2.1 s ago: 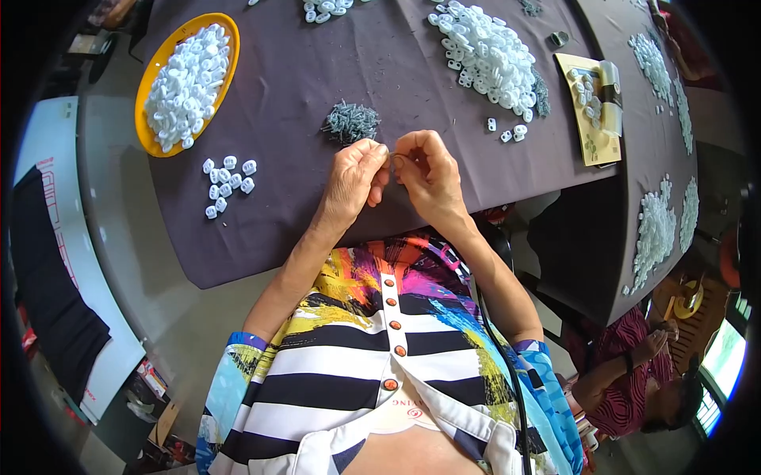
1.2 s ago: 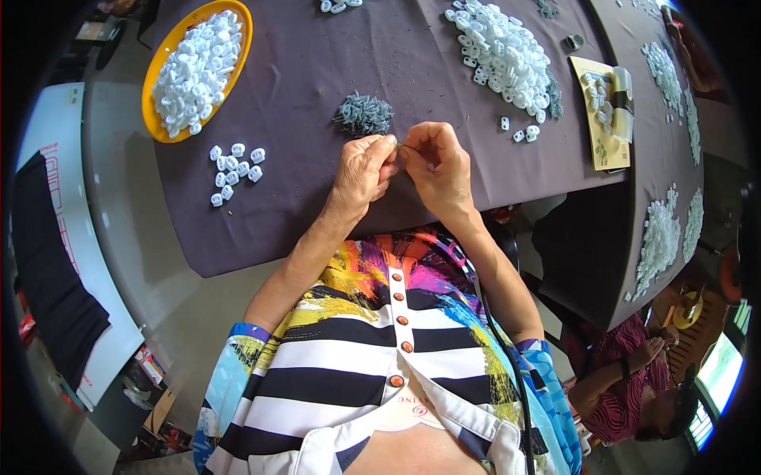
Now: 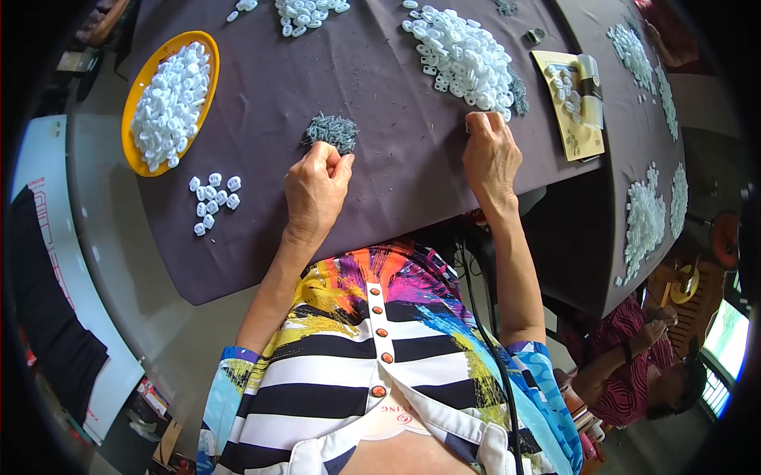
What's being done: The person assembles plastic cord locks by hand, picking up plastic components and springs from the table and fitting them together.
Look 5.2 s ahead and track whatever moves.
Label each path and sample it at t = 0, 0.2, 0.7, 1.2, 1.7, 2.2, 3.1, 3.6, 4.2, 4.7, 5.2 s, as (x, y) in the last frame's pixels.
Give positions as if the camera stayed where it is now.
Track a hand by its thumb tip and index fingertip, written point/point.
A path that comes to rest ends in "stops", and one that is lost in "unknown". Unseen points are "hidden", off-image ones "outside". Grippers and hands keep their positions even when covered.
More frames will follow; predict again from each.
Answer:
white plastic cord lock insert: hidden hidden (388, 157) (366, 165) (362, 166) (366, 173) (372, 168) (378, 164) (378, 167) (379, 166) (364, 158)
white plastic cord lock housing: (497, 130) (497, 130) (497, 130) (497, 130) (497, 130) (497, 130) (497, 130) (497, 130) (497, 130) (498, 130) (388, 151)
small grey metal spring: hidden hidden hidden hidden hidden hidden hidden (382, 165) (383, 163) (385, 163) (371, 153)
left hand: (349, 156)/(334, 165) (351, 158)/(336, 168) (385, 161)/(383, 160) (364, 165)/(370, 159) (359, 165)/(365, 164) (364, 171)/(369, 171) (368, 169)/(372, 168) (375, 160)/(380, 159) (372, 164)/(376, 164) (373, 164)/(379, 163) (359, 156)/(366, 156)
right hand: (479, 126)/(472, 121) (470, 127)/(466, 124) (397, 156)/(400, 151) (383, 170)/(376, 170) (387, 166)/(375, 158) (378, 170)/(372, 158) (383, 169)/(381, 150) (392, 164)/(386, 155) (501, 135)/(496, 123) (496, 132)/(503, 124) (398, 151)/(394, 138)

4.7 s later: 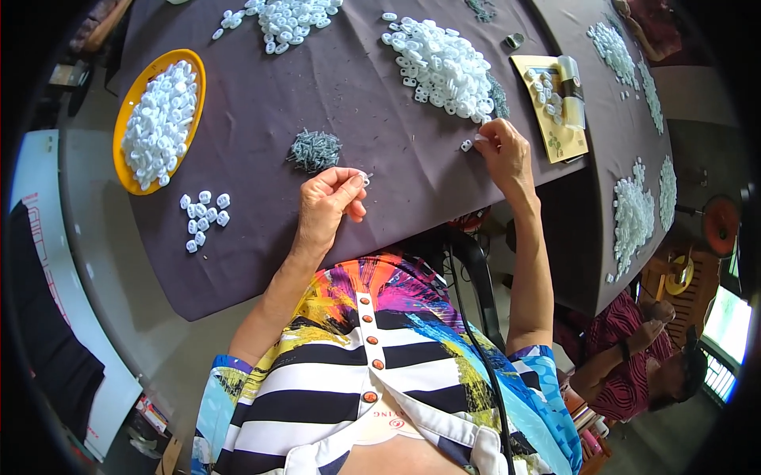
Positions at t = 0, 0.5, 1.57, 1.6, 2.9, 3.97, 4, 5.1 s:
white plastic cord lock insert: (364, 179) (351, 172) (353, 178) (353, 178) (357, 180) (352, 175) (353, 177) (347, 179)
white plastic cord lock housing: (480, 138) (371, 164) (372, 168) (370, 169) (363, 176) (360, 175) (360, 176) (353, 177)
small grey metal spring: (370, 176) (356, 167) (359, 174) (359, 174) hidden hidden hidden hidden
left hand: (358, 177)/(364, 176) (344, 170)/(351, 170) (345, 177)/(352, 176) (345, 177)/(352, 177) (353, 180)/(356, 181) (346, 172)/(357, 172) stops
right hand: (479, 140)/(485, 131) (382, 164)/(377, 150) (379, 169)/(370, 159) (378, 169)/(370, 159) (369, 179)/(364, 168) (368, 182)/(355, 163) (368, 183)/(355, 164) (353, 190)/(353, 158)

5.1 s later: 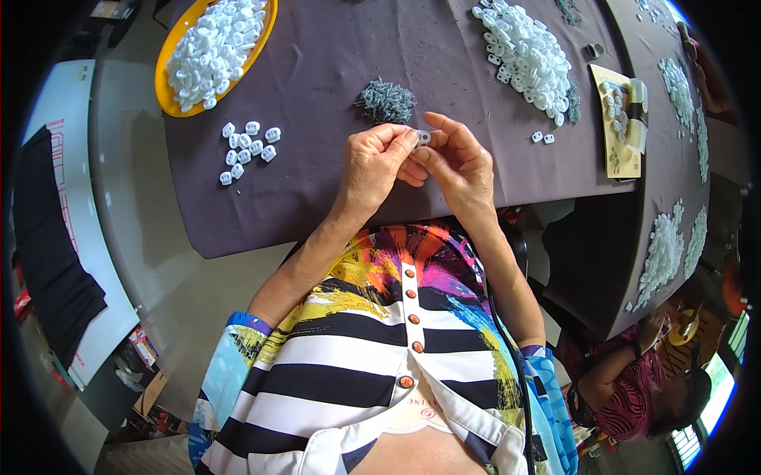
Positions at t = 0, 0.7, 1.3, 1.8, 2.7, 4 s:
white plastic cord lock housing: (423, 138) (423, 143) (424, 144) (423, 144) (423, 148) (408, 153)
left hand: (413, 130)/(424, 141) (410, 133)/(420, 140) (413, 133)/(422, 140) (411, 131)/(422, 144) (412, 141)/(419, 152) (393, 143)/(399, 156)
right hand: (420, 151)/(425, 119) (416, 156)/(418, 131) (417, 155)/(418, 132) (417, 154)/(420, 131) (416, 158)/(418, 137) (408, 165)/(411, 138)

